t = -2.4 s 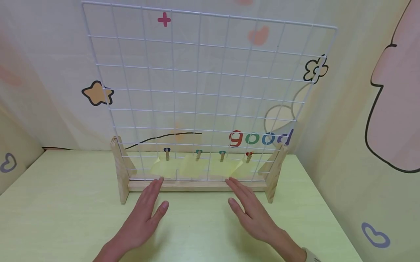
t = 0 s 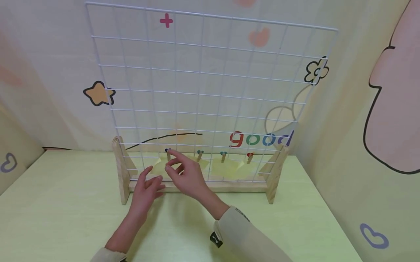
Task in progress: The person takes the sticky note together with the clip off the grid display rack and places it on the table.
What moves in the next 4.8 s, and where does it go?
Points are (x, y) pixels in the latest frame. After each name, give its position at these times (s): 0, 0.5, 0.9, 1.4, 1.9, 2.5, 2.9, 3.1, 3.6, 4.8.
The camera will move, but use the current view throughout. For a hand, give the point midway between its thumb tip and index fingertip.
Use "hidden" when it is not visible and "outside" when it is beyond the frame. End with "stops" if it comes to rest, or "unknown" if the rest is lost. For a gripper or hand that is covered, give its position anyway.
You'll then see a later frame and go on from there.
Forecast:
yellow sticky note: (161, 167) (161, 167) (162, 169) (163, 169) (162, 169) (163, 172) (161, 176) (159, 179) (152, 193) (149, 217)
wooden clip with dark blue heart: (168, 154) (168, 154) (168, 152) (168, 153) (167, 152) (178, 152) (189, 158) (192, 163) (189, 180) (175, 213)
left hand: (162, 169) (162, 169) (163, 170) (163, 170) (162, 170) (160, 174) (157, 178) (154, 180) (147, 187) (149, 212)
right hand: (172, 157) (172, 151) (172, 149) (170, 151) (170, 149) (179, 150) (189, 157) (192, 163) (190, 177) (178, 208)

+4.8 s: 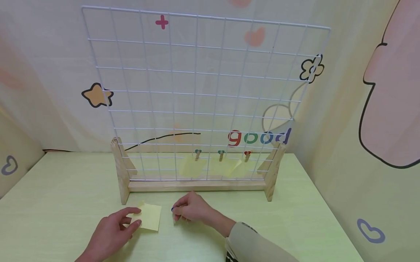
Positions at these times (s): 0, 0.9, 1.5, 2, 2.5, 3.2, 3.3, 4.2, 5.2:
yellow sticky note: (193, 167) (193, 167) (193, 167) (193, 167) (193, 167) (191, 168) (191, 168) (190, 167) (181, 171)
left hand: (149, 211) (148, 215) (156, 198) (174, 176) (184, 166) (188, 166) (188, 166) (186, 167) (177, 172)
right hand: (177, 207) (179, 204) (184, 184) (200, 158) (201, 151) (199, 152) (200, 152) (201, 149) (202, 152)

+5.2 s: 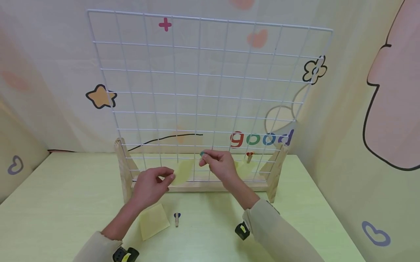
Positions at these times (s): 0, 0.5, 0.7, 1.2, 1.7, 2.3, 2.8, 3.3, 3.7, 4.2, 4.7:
yellow sticky note: (184, 172) (165, 185) (157, 191) (136, 205) (126, 217) (125, 225) (123, 229) stops
wooden clip with light teal heart: (203, 155) (201, 167) (199, 174) (195, 195) (192, 210) (192, 213) stops
left hand: (179, 173) (163, 185) (154, 191) (132, 203) (124, 212) (121, 221) (118, 223) (116, 222) (128, 208) (161, 192) (190, 180)
right hand: (204, 153) (203, 165) (201, 172) (198, 191) (195, 202) (195, 205) (195, 204) (198, 204) (201, 198) (211, 181) (223, 169)

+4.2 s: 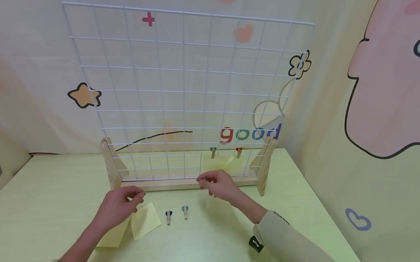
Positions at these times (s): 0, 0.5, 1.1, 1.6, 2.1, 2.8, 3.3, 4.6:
yellow sticky note: (213, 163) (213, 163) (213, 163) (213, 163) (208, 163) (209, 165) (209, 165) (202, 173)
left hand: (151, 191) (181, 178) (201, 175) (210, 172) (210, 170) (209, 169) (208, 171) (198, 178)
right hand: (201, 178) (213, 165) (216, 153) (212, 150) (213, 149) (214, 151) (214, 152) (216, 157)

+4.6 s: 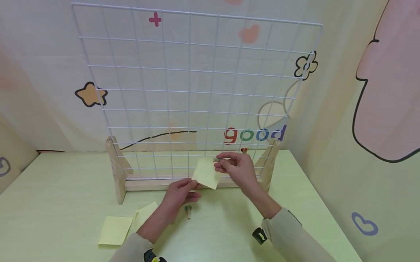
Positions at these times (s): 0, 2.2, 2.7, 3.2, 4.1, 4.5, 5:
yellow sticky note: (207, 173) hidden (163, 251) stops
yellow sticky note: (252, 159) (252, 159) (252, 159) (252, 159) (252, 159) (252, 159) (242, 166)
wooden clip with green heart: (217, 160) (201, 210) stops
right hand: (220, 157) (203, 203) (206, 199) (223, 183) (249, 158) (245, 150) (243, 150)

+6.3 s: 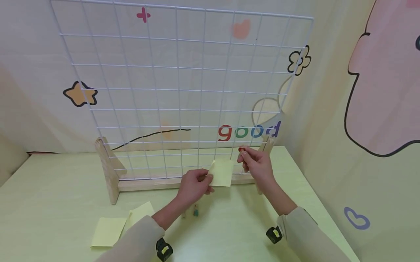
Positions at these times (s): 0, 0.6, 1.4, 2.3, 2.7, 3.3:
yellow sticky note: (221, 173) (202, 194) (196, 240) (194, 245) stops
wooden clip with red heart: (241, 151) (225, 172) (211, 200) (208, 207) stops
left hand: (215, 172) (197, 186) (194, 228) (192, 240) (188, 236) (180, 207)
right hand: (240, 150) (225, 171) (211, 196) (208, 201) (210, 199) (218, 183)

